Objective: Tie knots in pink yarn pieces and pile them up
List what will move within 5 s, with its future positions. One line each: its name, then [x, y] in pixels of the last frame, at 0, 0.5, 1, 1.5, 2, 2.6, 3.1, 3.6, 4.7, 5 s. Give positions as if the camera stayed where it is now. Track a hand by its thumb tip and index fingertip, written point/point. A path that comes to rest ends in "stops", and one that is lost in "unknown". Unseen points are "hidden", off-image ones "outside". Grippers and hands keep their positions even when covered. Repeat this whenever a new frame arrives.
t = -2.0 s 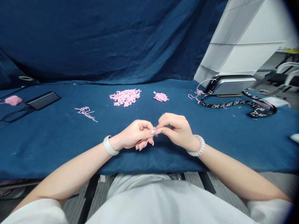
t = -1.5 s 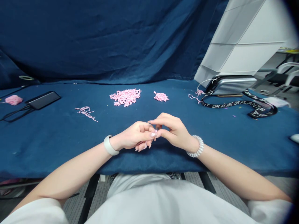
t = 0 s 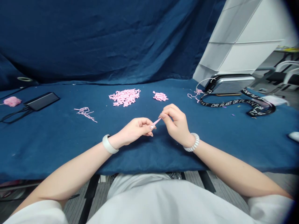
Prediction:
short pink yarn piece: [157, 122] [158, 115] [151, 119] [152, 120] [153, 128] [152, 123] [153, 124] [151, 121] [149, 120] [147, 119]
left hand: [156, 127]/[153, 129] [152, 122]/[152, 126] [148, 120]/[151, 122] [152, 122]/[150, 120] [156, 130]/[154, 130] [155, 127]/[151, 128] [156, 126]/[150, 127] [153, 123]/[148, 124] [151, 119]/[145, 122] [149, 118]/[144, 121]
right hand: [163, 114]/[161, 118] [169, 105]/[166, 111] [154, 115]/[157, 122] [155, 114]/[157, 121] [154, 123]/[153, 125] [151, 120]/[155, 130] [154, 121]/[156, 126] [154, 118]/[156, 124] [154, 124]/[152, 123] [154, 127]/[150, 124]

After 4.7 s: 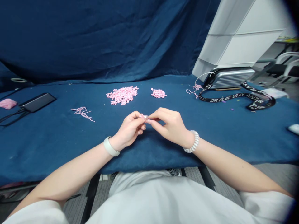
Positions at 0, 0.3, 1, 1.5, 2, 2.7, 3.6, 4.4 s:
right hand: [151, 122]/[150, 121] [151, 125]/[148, 122] [149, 123]/[147, 122] [152, 116]/[155, 120] [148, 118]/[151, 122] [150, 114]/[154, 122] [151, 126]/[150, 125] [152, 123]/[151, 123]

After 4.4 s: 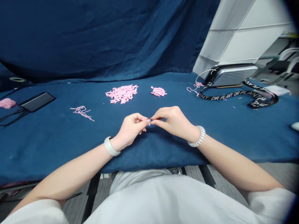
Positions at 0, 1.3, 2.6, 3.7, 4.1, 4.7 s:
short pink yarn piece: [149, 121] hidden [154, 106] [148, 114] [148, 112] [150, 115]
left hand: [151, 120]/[146, 123] [144, 114]/[146, 117] [141, 112]/[149, 106] [147, 116]/[148, 114] [145, 113]/[146, 114] [147, 115]/[147, 117]
right hand: [152, 122]/[151, 122] [151, 130]/[153, 131] [155, 107]/[156, 110] [149, 116]/[147, 116] [150, 114]/[148, 114] [147, 116]/[145, 116]

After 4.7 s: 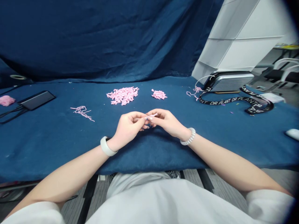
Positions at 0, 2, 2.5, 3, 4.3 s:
short pink yarn piece: [151, 117] [154, 127] stops
left hand: [148, 117]/[148, 119] [151, 127]/[149, 129] [151, 128]/[150, 130] [152, 127]/[149, 129] [153, 127]/[149, 132]

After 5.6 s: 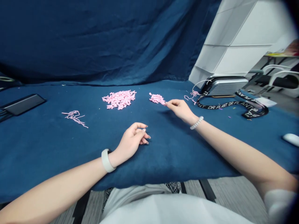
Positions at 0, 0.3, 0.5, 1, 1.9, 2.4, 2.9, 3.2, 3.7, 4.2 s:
short pink yarn piece: [163, 103] [159, 98] [160, 99] hidden hidden hidden hidden hidden hidden hidden
bunch of loose pink yarn strands: [74, 116] [74, 116] [74, 116] [74, 116] [75, 116] [98, 125] [122, 136] [141, 137] [110, 130] [110, 127]
single pink yarn strand: hidden hidden hidden hidden hidden hidden [137, 111] [165, 114] [162, 116] [147, 133]
left hand: [145, 129]/[146, 128] [147, 132]/[149, 131] [150, 136]/[151, 135] [86, 107]/[83, 106] [60, 96]/[62, 100] [114, 88]/[110, 76] [118, 95]/[119, 95] [141, 131]/[140, 125] [114, 116]/[112, 111] [150, 128]/[152, 134]
right hand: [165, 104]/[164, 107] [160, 98]/[162, 101] [161, 98]/[162, 101] [161, 98]/[164, 95] [160, 101]/[160, 97] [129, 110]/[127, 102] [147, 118]/[147, 124] [171, 104]/[168, 109] [164, 111]/[160, 118] [150, 140]/[151, 145]

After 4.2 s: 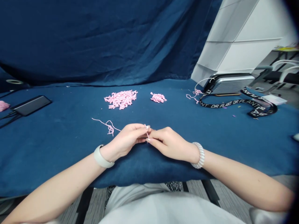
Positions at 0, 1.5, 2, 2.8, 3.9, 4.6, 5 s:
single pink yarn strand: [147, 133] [157, 114] [156, 125] [149, 125] [151, 137] [154, 133] [154, 135]
left hand: [150, 127]/[152, 133] [134, 112]/[138, 110] [145, 122]/[144, 119] [147, 123]/[147, 124] [150, 128]/[151, 127] [154, 133]/[156, 130] [154, 133]/[157, 129]
right hand: [149, 139]/[151, 144] [188, 98]/[181, 89] [175, 103]/[169, 103] [159, 129]/[151, 124] [155, 128]/[152, 123] [154, 128]/[154, 122] [155, 131]/[150, 119]

